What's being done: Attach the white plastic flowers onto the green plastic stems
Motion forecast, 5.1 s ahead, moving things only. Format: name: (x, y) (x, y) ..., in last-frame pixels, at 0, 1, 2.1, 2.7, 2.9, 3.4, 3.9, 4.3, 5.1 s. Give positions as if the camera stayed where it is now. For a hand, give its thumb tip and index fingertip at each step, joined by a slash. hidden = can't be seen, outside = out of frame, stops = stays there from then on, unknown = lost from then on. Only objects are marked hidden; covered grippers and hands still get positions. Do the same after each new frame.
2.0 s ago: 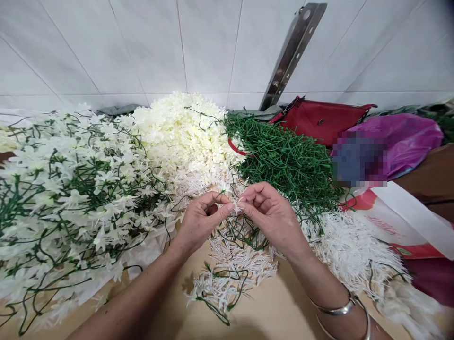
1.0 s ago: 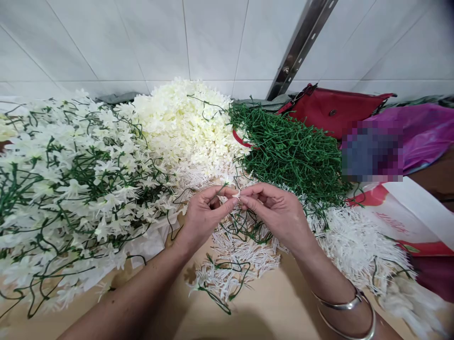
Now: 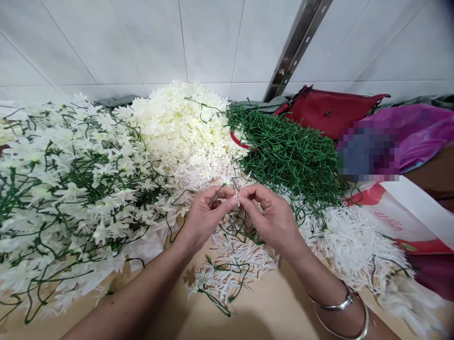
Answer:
green plastic stem: (222, 188) (223, 187) (203, 174) (197, 173) (199, 174) (213, 182) (210, 183) (216, 194) (214, 203)
white plastic flower: (237, 199) (236, 196) (235, 197) (233, 199) (232, 200) (237, 195) (246, 190) stops
left hand: (242, 200)/(236, 198) (242, 200)/(235, 199) (209, 188)/(209, 178) (205, 186)/(202, 179) (209, 188)/(208, 182) (223, 197)/(228, 186) (236, 194)/(229, 189) (233, 197)/(231, 199) (233, 204)/(229, 202)
right hand: (241, 197)/(241, 203) (234, 195)/(237, 204) (235, 200)/(244, 203) (233, 201)/(241, 204) (231, 202)/(238, 205) (240, 198)/(244, 201) (245, 191)/(253, 195) stops

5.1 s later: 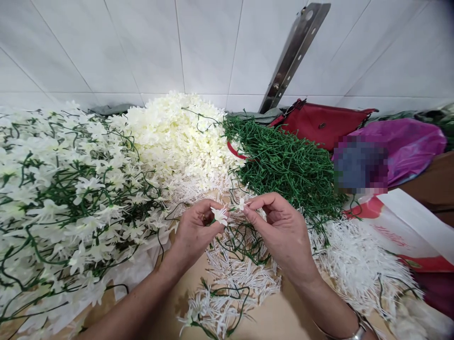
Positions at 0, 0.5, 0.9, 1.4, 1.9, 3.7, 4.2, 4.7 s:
white plastic flower: (241, 205) (230, 207) (227, 204) (229, 206) (229, 207) hidden hidden hidden
thin green plastic stem: hidden hidden hidden hidden hidden hidden (177, 214) (163, 235)
left hand: (230, 220)/(226, 217) (230, 214)/(224, 225) (231, 212)/(225, 220) (230, 212)/(224, 218) (230, 212)/(223, 216) (236, 218)/(228, 212) (235, 218)/(230, 214) (220, 204)/(233, 217)
right hand: (245, 207)/(249, 211) (239, 214)/(241, 224) (238, 213)/(238, 226) (233, 212)/(235, 218) (233, 213)/(232, 208) unknown

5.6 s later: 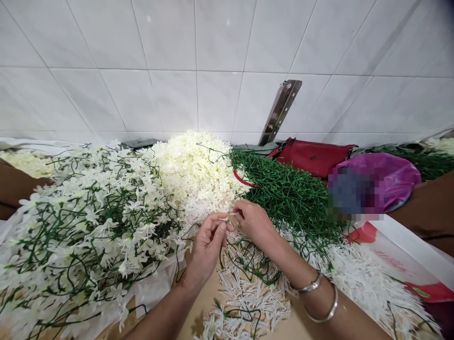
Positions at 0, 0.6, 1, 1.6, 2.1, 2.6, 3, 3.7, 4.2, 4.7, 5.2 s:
thin green plastic stem: (221, 253) (221, 255) (221, 251) (228, 253) (224, 247) (229, 228) (229, 229) (230, 227) (229, 225) (227, 227) (229, 228)
white plastic flower stamen: hidden hidden hidden (260, 230) (255, 228) (252, 226) (250, 230) (242, 234) (250, 238) (248, 234) (244, 233)
white flower petal piece: hidden hidden hidden (227, 218) (229, 222) (235, 225) (236, 230) (237, 230) (237, 227) (235, 230) (239, 230)
left hand: (229, 223)/(227, 219) (229, 223)/(222, 225) (223, 215)/(227, 209) (233, 219)/(226, 219) (234, 228)/(226, 224) (233, 231)/(233, 231) (236, 230)/(228, 233) (235, 229)/(226, 234) (234, 228)/(229, 228) (236, 228)/(228, 228) (239, 230)/(231, 229)
right hand: (238, 215)/(231, 216) (240, 214)/(237, 218) (260, 224)/(258, 227) (265, 228)/(262, 232) (258, 226)/(260, 222) (255, 226)/(256, 225) (254, 229)/(254, 231) (247, 238)/(251, 243) (251, 234)/(254, 228) (250, 235)/(256, 231) (248, 236)/(247, 239)

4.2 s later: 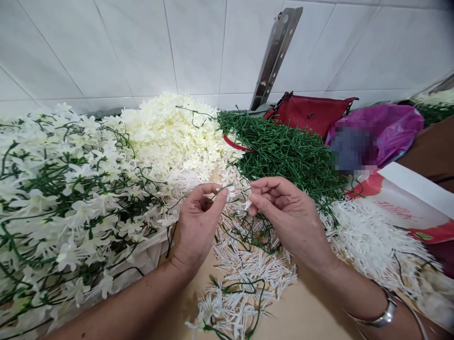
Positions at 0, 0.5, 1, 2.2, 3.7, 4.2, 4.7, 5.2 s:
thin green plastic stem: (220, 191) (218, 191) (221, 194) (221, 194) (223, 201) (216, 196) (218, 206) (222, 212)
white plastic flower stamen: (248, 200) (244, 196) (239, 196) (243, 193) (238, 199) (240, 196) (240, 196) (249, 195)
white flower petal piece: (230, 192) (228, 194) (233, 194) (231, 192) (234, 199) (234, 192) (239, 195) (248, 194)
left hand: (226, 194)/(221, 194) (229, 190)/(219, 193) (233, 193)/(223, 195) (232, 195)/(224, 194) (238, 203)/(233, 198) (236, 190)/(227, 188) (240, 198)/(241, 195) (240, 201)/(249, 198)
right hand: (248, 195)/(251, 189) (248, 197)/(254, 191) (245, 199)/(243, 203) (243, 196)/(247, 201) (238, 204)/(246, 213) (244, 203)/(246, 212) (238, 201)/(247, 213) (243, 200)/(252, 215)

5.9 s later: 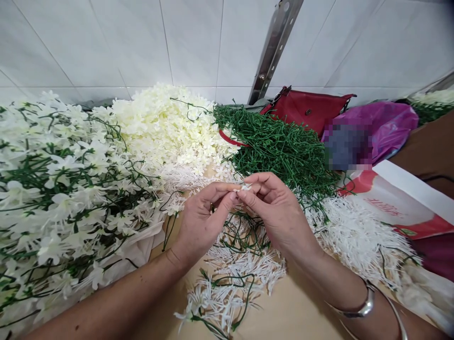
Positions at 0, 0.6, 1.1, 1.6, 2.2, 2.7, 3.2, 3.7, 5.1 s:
thin green plastic stem: (213, 205) (204, 201) (217, 193) (231, 184) (235, 191) (235, 197) (231, 198) (228, 195) (226, 199)
white plastic flower stamen: (245, 187) (255, 175) (252, 180) (254, 190) (247, 194) (244, 198) (239, 200) (241, 195) (233, 195)
white flower petal piece: (244, 187) (255, 175) (252, 180) (254, 190) (247, 194) (244, 198) (239, 200) (241, 195) (233, 195)
left hand: (238, 195)/(242, 193) (217, 184)/(223, 179) (229, 216)/(225, 219) (231, 188)/(238, 188) (237, 198)/(238, 197) (234, 200)/(233, 206) (236, 204)/(230, 212) (233, 195)/(233, 207) (232, 197)/(229, 206)
right hand: (238, 190)/(245, 189) (256, 174)/(261, 178) (253, 176)/(255, 179) (255, 187)/(250, 193) (246, 193)/(243, 197) (240, 197)/(242, 201) (236, 200)/(238, 202) (237, 193)/(239, 199) (229, 195)/(233, 200)

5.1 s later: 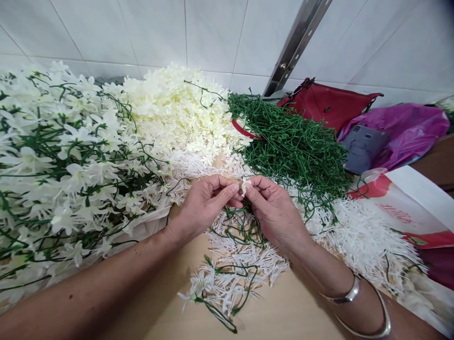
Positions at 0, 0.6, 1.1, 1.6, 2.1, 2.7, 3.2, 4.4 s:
thin green plastic stem: (237, 189) (235, 188) (237, 188) (238, 186) (235, 187) (207, 169) (220, 159) (209, 177)
left hand: (244, 188)/(239, 196) (243, 187)/(237, 195) (241, 185)/(240, 193) (244, 186)/(239, 197) (243, 183)/(240, 192) (215, 166)/(217, 164) (232, 184)/(244, 160) (221, 176)/(228, 169)
right hand: (242, 185)/(243, 191) (240, 185)/(244, 191) (246, 182)/(249, 187) (244, 185)/(245, 188) (244, 181)/(251, 183) (266, 176)/(262, 179) (280, 182)/(272, 184) (270, 170)/(279, 155)

